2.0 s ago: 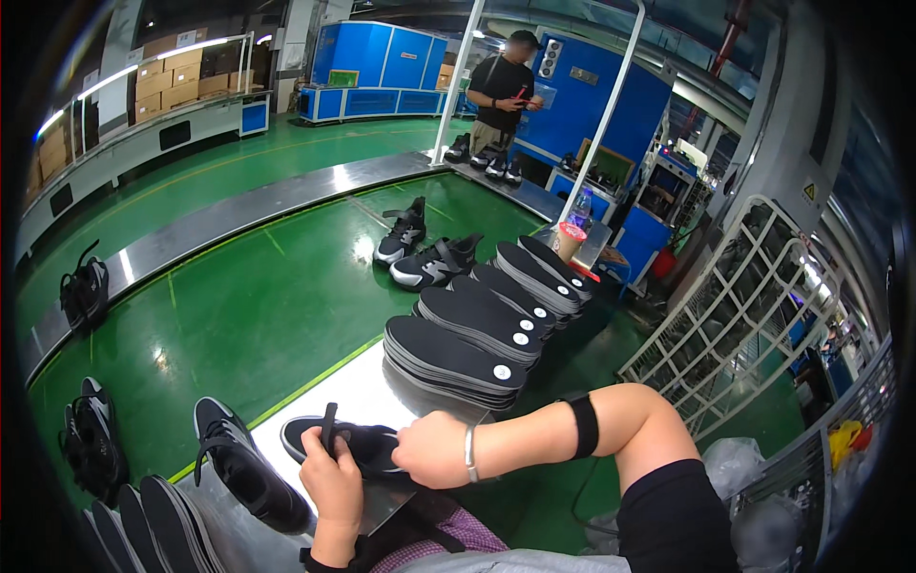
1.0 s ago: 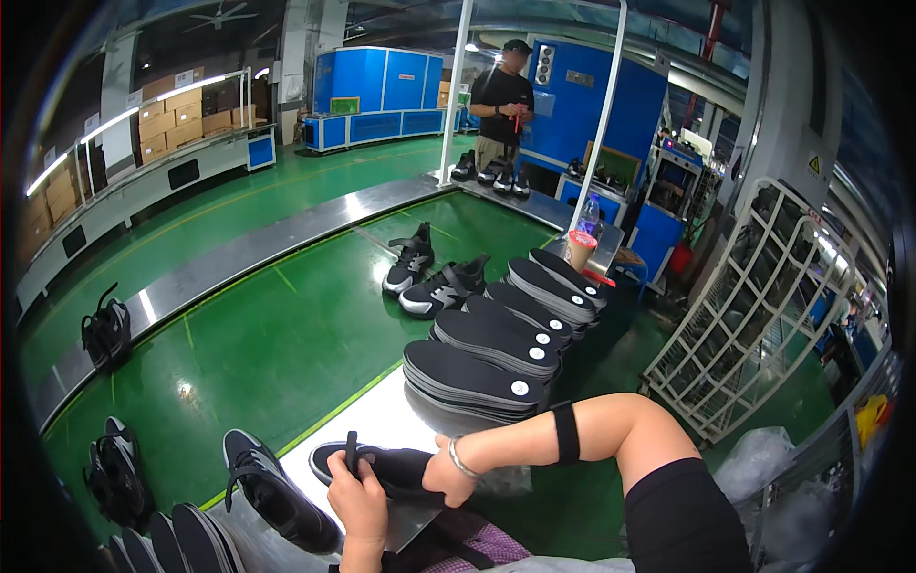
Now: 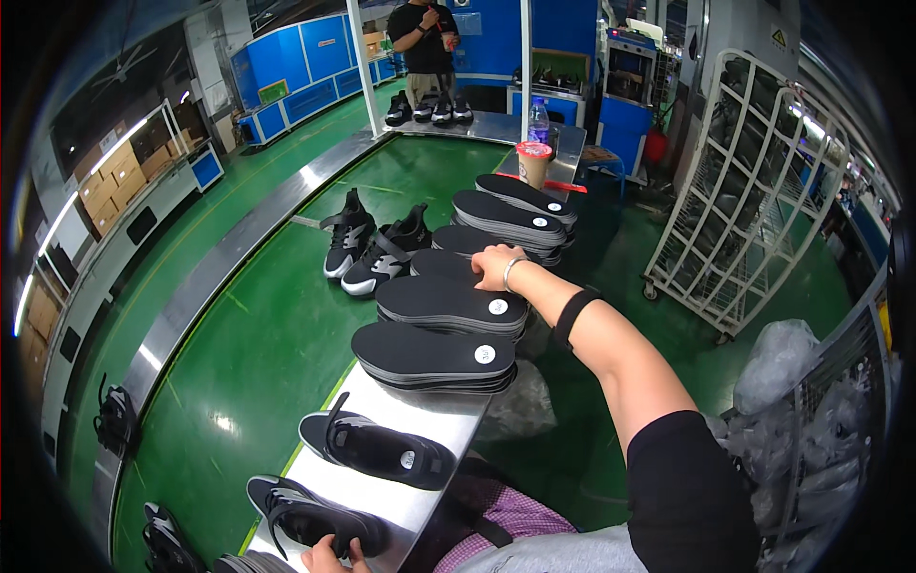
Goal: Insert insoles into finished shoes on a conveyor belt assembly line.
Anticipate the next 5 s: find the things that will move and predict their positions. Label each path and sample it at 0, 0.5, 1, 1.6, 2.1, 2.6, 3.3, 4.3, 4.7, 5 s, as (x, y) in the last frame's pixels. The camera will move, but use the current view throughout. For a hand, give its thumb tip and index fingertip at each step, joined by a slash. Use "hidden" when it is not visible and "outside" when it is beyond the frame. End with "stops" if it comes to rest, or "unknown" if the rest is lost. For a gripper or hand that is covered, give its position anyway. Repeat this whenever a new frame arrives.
black and grey strap sneaker: (315, 517) (318, 516) (316, 524) (310, 517) (313, 513) (329, 514) (349, 513) (358, 508) (350, 517) (316, 531)
black insole with white sticker: (475, 241) (444, 213) (398, 324) (335, 502) (307, 509) (332, 521) hidden (372, 509) (375, 517) (361, 523)
small clear plastic film: hidden hidden hidden hidden hidden hidden hidden hidden (332, 504) (348, 492)
left hand: (359, 543)/(334, 537) (342, 543)/(321, 535) outside/(277, 515) (330, 540)/(296, 527) (300, 503)/(292, 498) (308, 501)/(301, 496) (308, 505)/(308, 497) (310, 501)/(311, 492) (303, 505)/(316, 502) (302, 533)/(290, 532)
right hand: (480, 287)/(478, 273) (454, 241)/(461, 226) outside (390, 515)/(384, 499) (370, 522)/(366, 515) (390, 530)/(387, 516) (387, 530)/(389, 524) (416, 541)/(395, 518) (337, 506)/(351, 512) (356, 487)/(366, 497)

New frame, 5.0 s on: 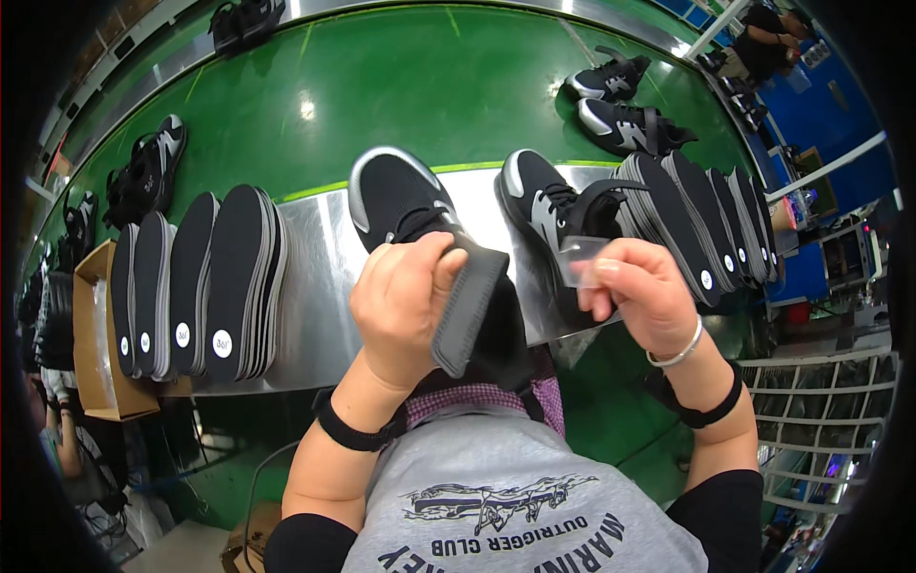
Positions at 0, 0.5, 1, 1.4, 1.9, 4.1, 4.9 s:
black and grey strap sneaker: (560, 219) (560, 219) (560, 219) (574, 240) (475, 235) (312, 98) (312, 98)
black and grey strap sneaker: (444, 258) (444, 262) (436, 254) (436, 254) (399, 224) (257, 118) (257, 118)
black and grey strap sneaker: (631, 127) (631, 127) (631, 127) (631, 127) (631, 127) (605, 128) (559, 125)
black and grey strap sneaker: (607, 79) (607, 79) (607, 79) (607, 79) (607, 79) (607, 89) (545, 84)
black insole with white sticker: (487, 293) (455, 280) (459, 277) (459, 277) hidden hidden hidden
small clear plastic film: (581, 261) (598, 275) (484, 352) hidden hidden hidden hidden
left hand: (452, 247)/(442, 233) (417, 201)/(416, 197) (469, 352)/(473, 347) (81, 328)/(77, 321) (468, 294)/(431, 218) (442, 326)/(416, 290) (400, 342)/(367, 299)
right hand: (603, 267)/(595, 285) (614, 285)/(606, 295) (513, 359)/(508, 346) (608, 313)/(615, 289) (498, 321)/(507, 312) (649, 135)/(646, 122) (590, 91)/(582, 88)

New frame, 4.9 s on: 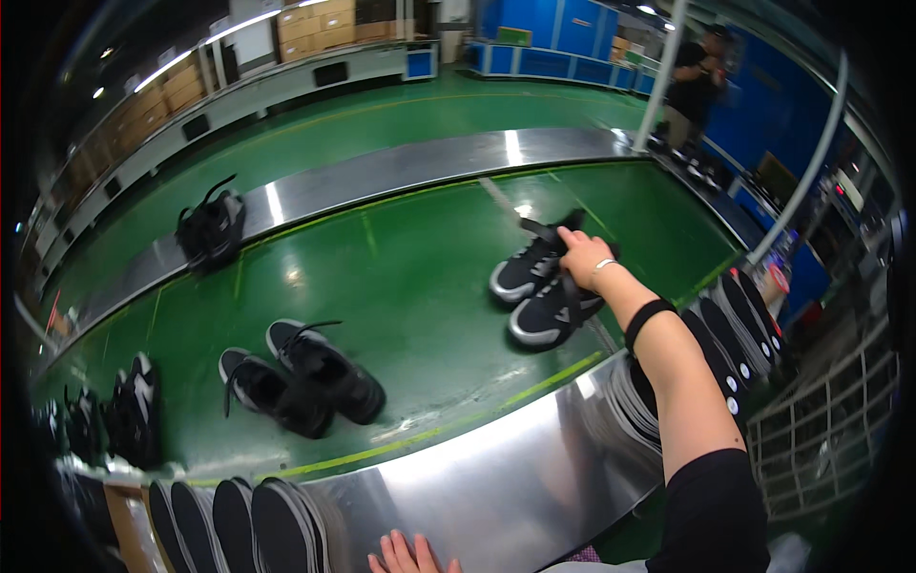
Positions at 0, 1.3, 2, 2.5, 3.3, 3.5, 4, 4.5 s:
black and grey strap sneaker: (555, 307) (525, 501) (527, 523) (529, 533) (548, 518) (543, 527) (564, 571) (564, 571)
black and grey strap sneaker: (532, 264) (409, 516) stops
black insole with white sticker: (738, 366) (738, 366) (738, 366) (738, 366) (723, 327) (726, 323) (566, 537) outside
left hand: (457, 563)/(420, 537) (419, 543)/(383, 517) (509, 503)/(493, 491) (499, 495)/(487, 477) (527, 508)/(511, 491) (530, 509)/(514, 492) outside/(523, 471) outside/(525, 504)
right hand: (579, 270)/(570, 266) (549, 500)/(543, 476) (546, 500)/(534, 479) (538, 506)/(528, 485) (720, 355)/(731, 345) (735, 340)/(742, 335) (622, 551)/(627, 549) outside

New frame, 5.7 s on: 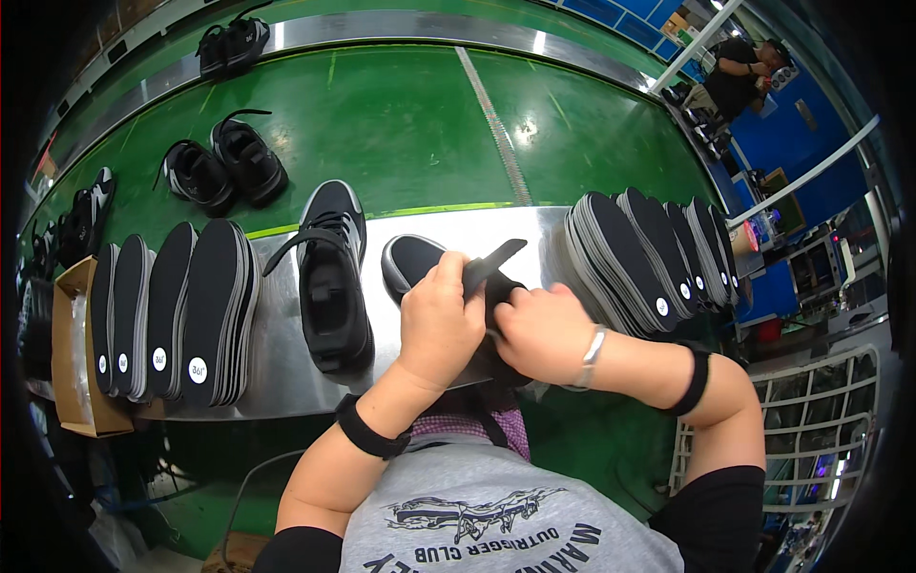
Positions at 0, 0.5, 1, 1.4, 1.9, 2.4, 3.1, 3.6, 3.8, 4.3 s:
black and grey strap sneaker: (465, 301) (470, 307) (467, 308) (470, 308) (471, 296) (518, 255) stops
black and grey strap sneaker: (334, 276) (334, 276) (334, 276) (334, 276) (334, 276) (348, 281) (384, 270) (384, 270) (394, 284) (402, 291)
black insole with white sticker: (498, 307) (498, 316) (498, 325) (498, 331) (531, 310) (564, 289) (564, 289) hidden hidden hidden
black insole with white sticker: (684, 244) (684, 244) (684, 244) (684, 244) (684, 244) (676, 229) (673, 192) (453, 233) (534, 225) (487, 312)
left hand: (479, 284)/(468, 272) (473, 285)/(462, 274) (476, 283)/(465, 273) (476, 286)/(464, 273) (473, 297)/(455, 259) (354, 353)/(353, 328) (499, 330)/(481, 268) (433, 325)/(401, 263) (418, 307)/(387, 271) (396, 236)/(393, 245)
right hand: (509, 340)/(519, 332) (502, 340)/(505, 339) (502, 341)/(505, 339) (530, 376)/(533, 365) (526, 368)/(517, 356) (664, 243)/(671, 239) (691, 235)/(690, 231) (509, 329)/(505, 299) (565, 289)/(565, 272) (552, 349)/(558, 342)

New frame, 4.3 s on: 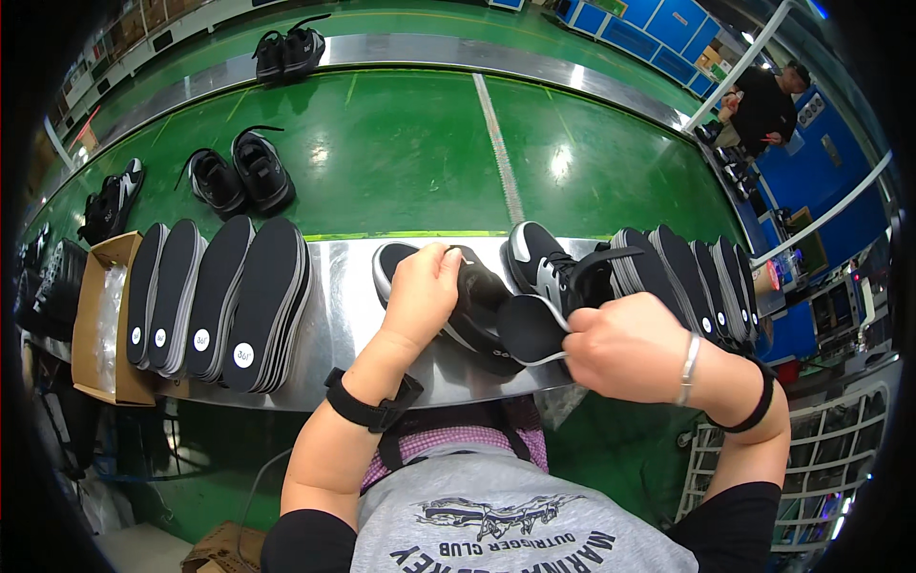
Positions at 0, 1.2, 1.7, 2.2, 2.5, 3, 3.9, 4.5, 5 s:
black and grey strap sneaker: (455, 304) (465, 315) (468, 314) (471, 316) (472, 315) (475, 317) (492, 316) (464, 323) (464, 323)
black insole with white sticker: (534, 328) (505, 327) (503, 329) (502, 331) (502, 331) (498, 341) (500, 335) hidden hidden
small clear plastic film: hidden (475, 294) (473, 293) (476, 292) (474, 292) (475, 293) (542, 317) hidden hidden
left hand: (456, 252)/(451, 260) (455, 263)/(464, 279) (447, 263)/(464, 279) (454, 259)/(466, 275) (446, 262)/(463, 276) (449, 263)/(464, 276) (452, 260)/(445, 250) (165, 293)/(167, 280) (374, 346)/(359, 313)
right hand: (589, 364)/(594, 359) (537, 360)/(550, 346) (506, 348)/(502, 347) (510, 353)/(515, 348) (535, 383)/(519, 357) (500, 326)/(497, 314) (565, 311)/(570, 305) (545, 405)/(535, 367) (512, 369)/(502, 348)

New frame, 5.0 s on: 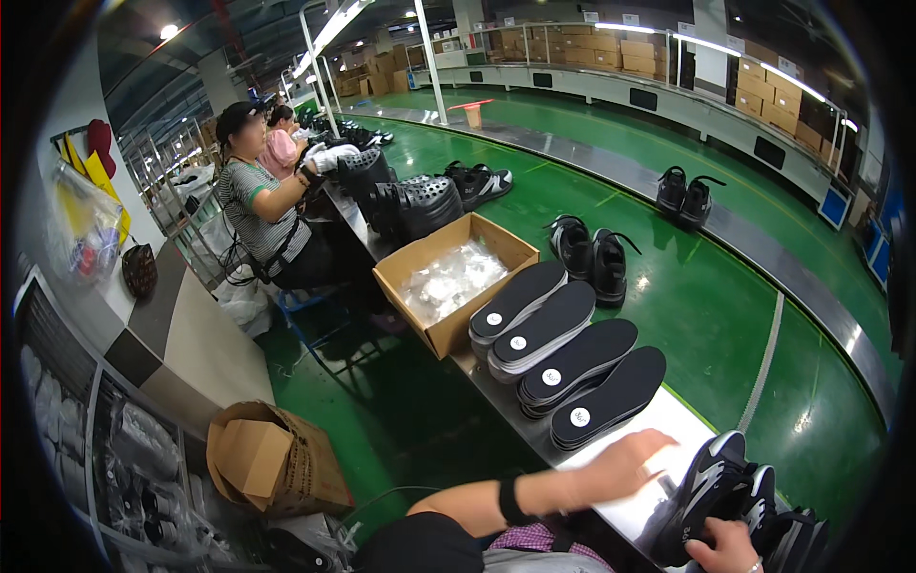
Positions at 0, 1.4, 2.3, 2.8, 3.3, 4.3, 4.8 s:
black and grey strap sneaker: (754, 509) (740, 512) (735, 521) stops
left hand: (665, 472)/(674, 447) (662, 564)/(661, 546) (674, 515)/(676, 474) unknown
right hand: (699, 542)/(702, 527) (699, 544)/(703, 556) (649, 559)/(651, 555) unknown

